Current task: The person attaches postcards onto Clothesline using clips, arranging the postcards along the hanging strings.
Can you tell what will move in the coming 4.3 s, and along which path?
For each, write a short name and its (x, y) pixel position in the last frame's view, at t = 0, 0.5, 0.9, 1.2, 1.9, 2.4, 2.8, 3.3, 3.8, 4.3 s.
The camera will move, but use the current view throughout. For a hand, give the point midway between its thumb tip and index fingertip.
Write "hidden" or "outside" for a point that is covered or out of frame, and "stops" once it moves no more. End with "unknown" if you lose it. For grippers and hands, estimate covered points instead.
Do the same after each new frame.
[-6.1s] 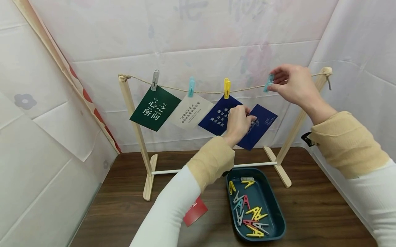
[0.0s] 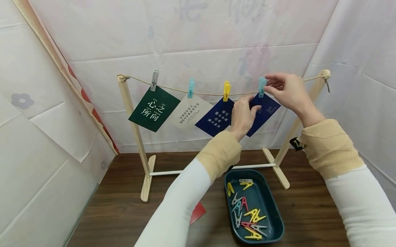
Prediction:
left hand: (254, 100) (250, 103) (245, 111) (239, 117) (227, 136) (224, 153) (223, 166) (221, 179) (223, 191) (225, 199)
right hand: (260, 81) (268, 87) (272, 98) (272, 106) (263, 131) (256, 148) (252, 158) (249, 164) (248, 171) (248, 175)

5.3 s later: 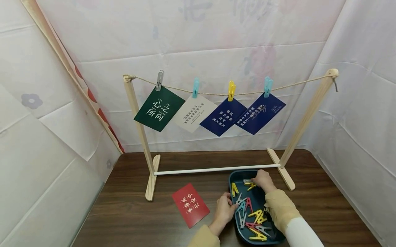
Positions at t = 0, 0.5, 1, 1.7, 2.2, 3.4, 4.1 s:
gray clothespin: (249, 181) (248, 181) (246, 183) (244, 187) (244, 187) (243, 187) (242, 184)
right hand: (250, 182) (252, 184) (248, 185) (243, 188) (241, 186) (241, 188) (233, 183)

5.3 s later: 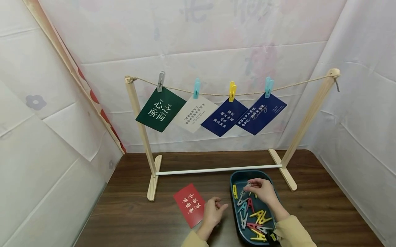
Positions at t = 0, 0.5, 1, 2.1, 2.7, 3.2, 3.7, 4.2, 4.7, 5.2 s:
red postcard: (191, 204) (191, 204) (192, 204) (193, 205) (194, 206) (194, 207) (195, 206) (199, 201) (201, 198) (204, 199)
gray clothespin: (246, 189) (251, 188) (255, 189) (259, 195) (260, 197) (260, 199) (261, 200) (262, 200) (264, 200) (270, 197)
left hand: (219, 203) (202, 206) (187, 208) (178, 206) (176, 205) (174, 204) (176, 202) (183, 201) (189, 200) (193, 195)
right hand: (242, 186) (248, 184) (254, 185) (259, 191) (258, 193) (258, 195) (260, 196) (263, 197) (266, 196) (270, 193)

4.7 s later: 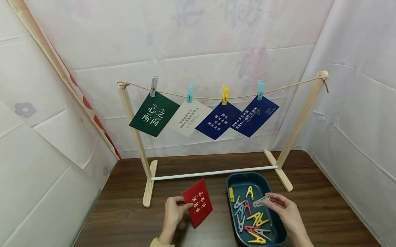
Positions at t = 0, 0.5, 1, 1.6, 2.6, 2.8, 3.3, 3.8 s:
red postcard: (197, 202) (199, 203) (211, 201) (227, 195) (249, 183) (251, 180) (261, 168) (269, 161)
gray clothespin: (260, 202) (266, 198) (273, 189) (280, 175) (283, 150) (284, 146) (284, 132) (285, 119)
left hand: (185, 204) (189, 199) (201, 195) (219, 189) (242, 177) (244, 173) (254, 161) (262, 153)
right hand: (262, 197) (266, 195) (276, 187) (280, 173) (281, 147) (281, 142) (280, 129) (281, 115)

